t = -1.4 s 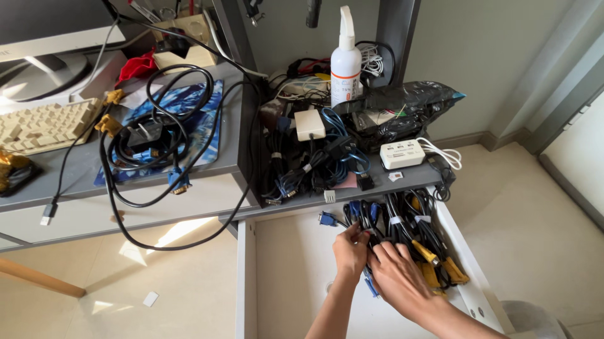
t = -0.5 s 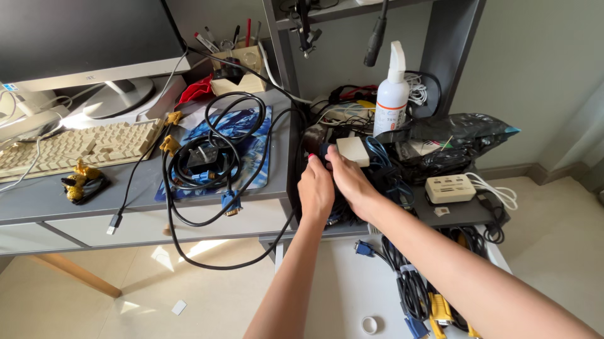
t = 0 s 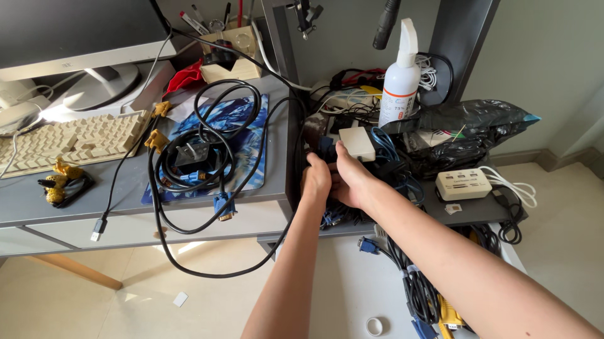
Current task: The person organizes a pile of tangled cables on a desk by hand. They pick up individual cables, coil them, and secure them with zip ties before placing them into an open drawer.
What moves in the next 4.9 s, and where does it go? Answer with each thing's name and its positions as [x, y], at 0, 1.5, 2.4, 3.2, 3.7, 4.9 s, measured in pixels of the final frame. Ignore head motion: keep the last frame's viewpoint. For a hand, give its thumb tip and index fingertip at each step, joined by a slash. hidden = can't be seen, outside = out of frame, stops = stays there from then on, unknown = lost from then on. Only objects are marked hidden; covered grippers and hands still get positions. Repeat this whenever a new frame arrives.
tied black VGA cable bundle with blue plugs: [329, 174] [342, 165] [358, 212] [343, 195] [346, 196] [334, 235]
left hand: [311, 155]/[332, 168] [308, 147]/[312, 138] [284, 178]/[286, 177] [268, 241]/[277, 233] [266, 226]/[282, 219] [260, 206]/[273, 186]
right hand: [341, 143]/[320, 167] [361, 159]/[341, 159] [433, 261]/[370, 222] [434, 171]/[401, 188] [445, 183]/[421, 188] [425, 285]/[401, 231]

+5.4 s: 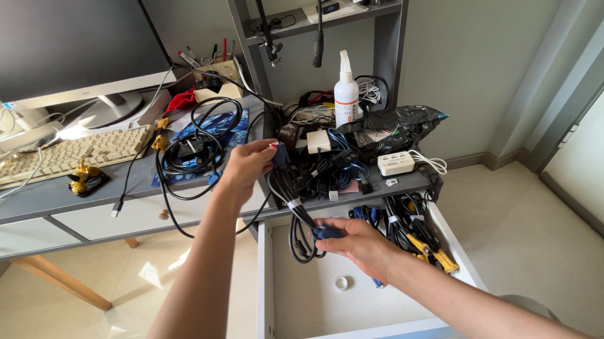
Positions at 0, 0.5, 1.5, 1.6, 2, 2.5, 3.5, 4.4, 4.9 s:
tied black VGA cable bundle with blue plugs: [295, 207] [330, 228] [366, 240] [369, 237] [374, 232] [374, 237] [381, 252] stops
tied black VGA cable bundle with blue plugs: hidden [285, 171] [285, 171] [285, 171] [285, 171] [285, 171] [285, 171] [290, 168] [288, 143]
left hand: [273, 148]/[277, 143] [308, 189]/[313, 181] [365, 223]/[355, 208] [368, 219]/[356, 206] [370, 210]/[362, 198] [369, 221]/[351, 205] [289, 177]/[297, 180] [279, 139]/[277, 150] [282, 121]/[289, 139]
right hand: [320, 245]/[314, 226] [352, 261]/[345, 239] [381, 260]/[379, 241] [381, 254]/[380, 234] [382, 241]/[384, 222] [386, 242]/[389, 244] [353, 142]/[335, 163] [293, 136]/[289, 149] [289, 133]/[288, 136]

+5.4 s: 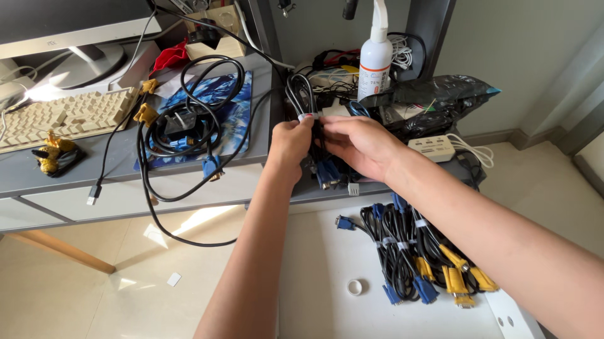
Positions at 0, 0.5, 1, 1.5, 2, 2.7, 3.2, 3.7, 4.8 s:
tied black VGA cable bundle with blue plugs: [310, 127] [315, 150] [331, 187] [346, 185] [353, 188] [344, 184] [350, 183] [353, 191] [365, 200]
left hand: [309, 116]/[313, 128] [307, 142]/[322, 141] [314, 187]/[347, 177] [328, 191]/[338, 194] [334, 196]/[339, 195] [332, 201]/[336, 198] [341, 189]/[344, 191] [348, 192]/[354, 194] [322, 203]/[349, 189]
right hand: [330, 125]/[317, 120] [341, 158]/[331, 159] [364, 221]/[347, 215] [380, 219]/[357, 231] [361, 213]/[356, 229] [357, 213]/[365, 201] [365, 217]/[372, 182] [397, 216]/[366, 193] [414, 207]/[395, 208]

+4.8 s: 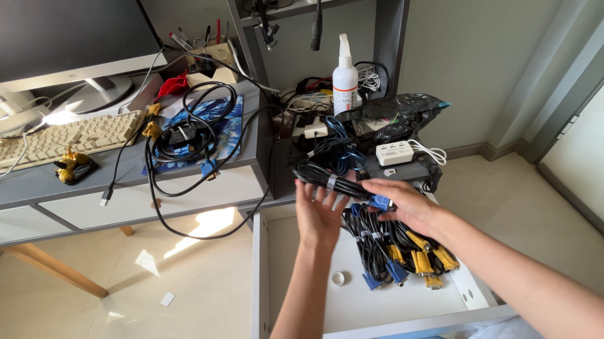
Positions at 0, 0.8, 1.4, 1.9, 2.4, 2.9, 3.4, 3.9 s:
tied black VGA cable bundle with blue plugs: [334, 183] [375, 224] [369, 225] [368, 225] [367, 227] [361, 227] [363, 222] [368, 225]
left hand: [299, 184]/[320, 174] [369, 221]/[367, 210] [370, 227]/[362, 208] [371, 227]/[353, 205] [383, 248]/[374, 208] [362, 233]/[351, 219] [360, 227]/[351, 217] [364, 227]/[357, 216]
right hand: [369, 183]/[358, 188] [389, 242]/[383, 220] [397, 220]/[390, 207] [399, 227]/[394, 204] [410, 246]/[393, 218] [405, 244]/[390, 215] [401, 244]/[388, 214] [400, 244]/[390, 211]

